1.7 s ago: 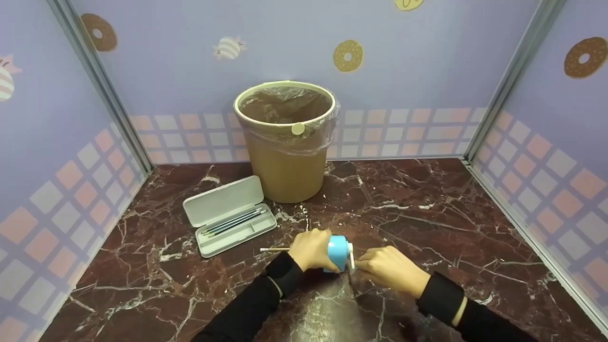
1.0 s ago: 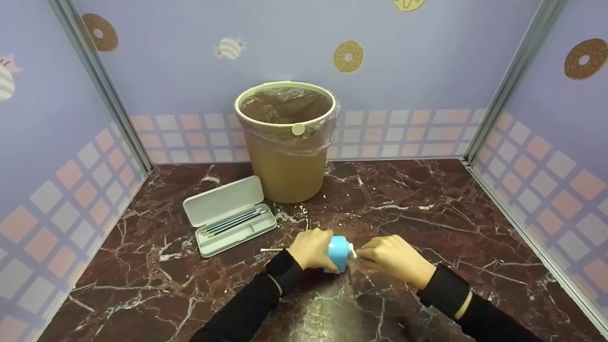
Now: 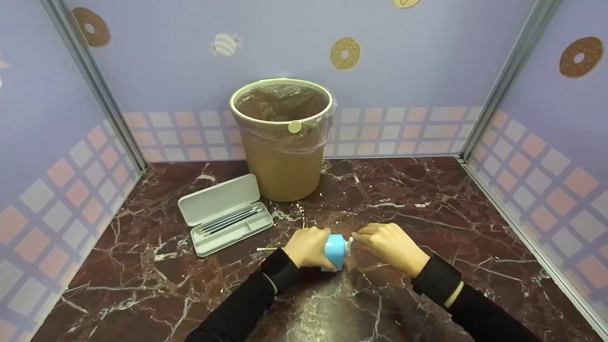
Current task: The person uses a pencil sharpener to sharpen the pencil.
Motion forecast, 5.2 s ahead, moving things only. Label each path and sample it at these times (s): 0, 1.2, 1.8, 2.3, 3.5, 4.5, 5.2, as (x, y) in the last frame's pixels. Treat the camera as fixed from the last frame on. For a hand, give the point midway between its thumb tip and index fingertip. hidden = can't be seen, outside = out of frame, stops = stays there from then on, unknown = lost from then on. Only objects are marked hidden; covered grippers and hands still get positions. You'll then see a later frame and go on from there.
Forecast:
right hand: (351, 237) (345, 236) (348, 253) (349, 259) (352, 270) (354, 246) (352, 233)

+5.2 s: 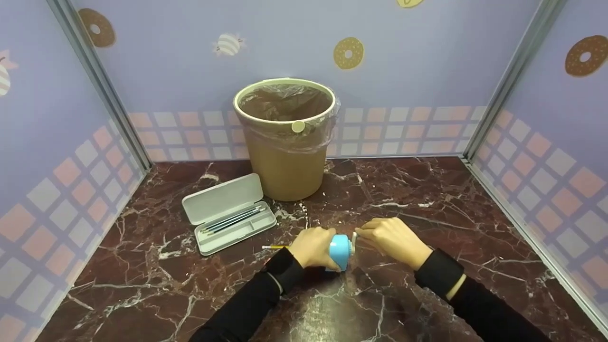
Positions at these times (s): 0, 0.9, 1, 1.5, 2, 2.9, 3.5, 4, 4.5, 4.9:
right hand: (355, 232) (352, 229) (352, 232) (352, 240) (355, 253) (355, 268) (358, 270) (358, 266) (360, 261) (358, 254)

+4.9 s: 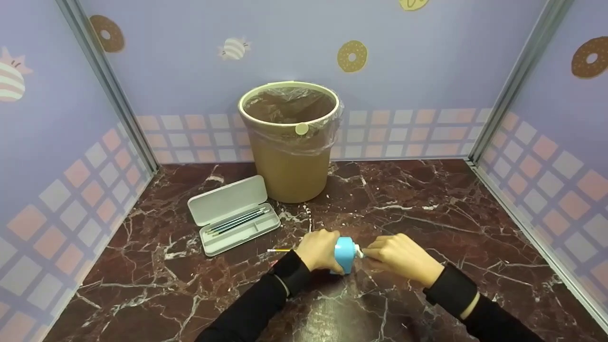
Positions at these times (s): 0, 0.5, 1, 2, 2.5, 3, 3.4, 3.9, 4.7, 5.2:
right hand: (361, 256) (361, 242) (357, 230) (356, 245) (360, 256) (358, 265) (361, 270) (362, 272) (363, 260) (360, 240)

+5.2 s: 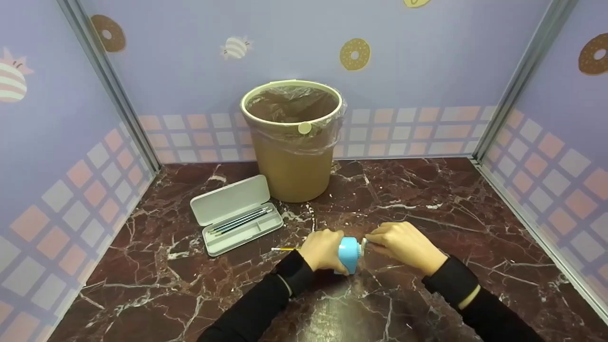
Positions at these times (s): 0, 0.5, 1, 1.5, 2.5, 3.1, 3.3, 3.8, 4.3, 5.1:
right hand: (363, 240) (362, 230) (360, 227) (358, 235) (364, 260) (365, 269) (367, 269) (368, 273) (368, 267) (365, 233)

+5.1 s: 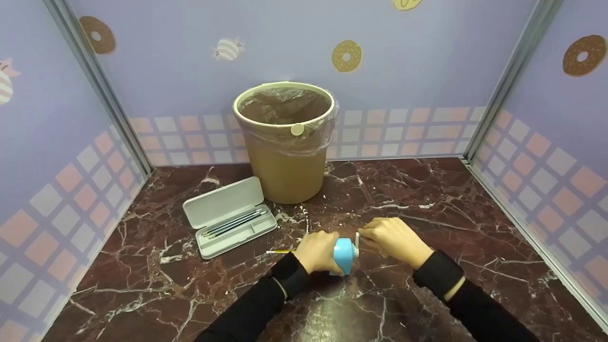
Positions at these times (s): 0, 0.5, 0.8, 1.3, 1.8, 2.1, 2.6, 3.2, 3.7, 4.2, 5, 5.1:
right hand: (359, 234) (356, 229) (354, 230) (355, 243) (360, 259) (360, 265) (362, 273) (362, 261) (361, 247) (358, 236) (355, 230) (355, 232)

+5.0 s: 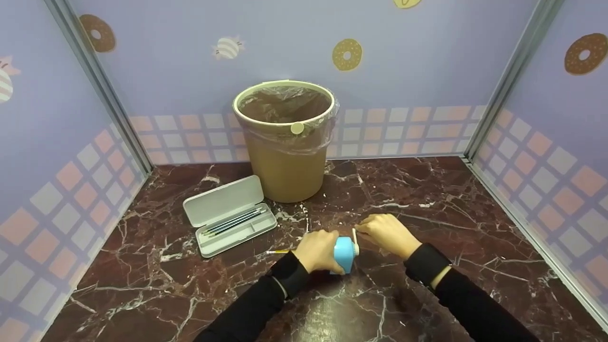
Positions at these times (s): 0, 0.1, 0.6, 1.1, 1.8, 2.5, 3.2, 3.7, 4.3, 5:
right hand: (355, 229) (355, 231) (358, 245) (360, 255) (361, 270) (361, 258) (359, 234) (355, 227) (353, 240) (358, 259)

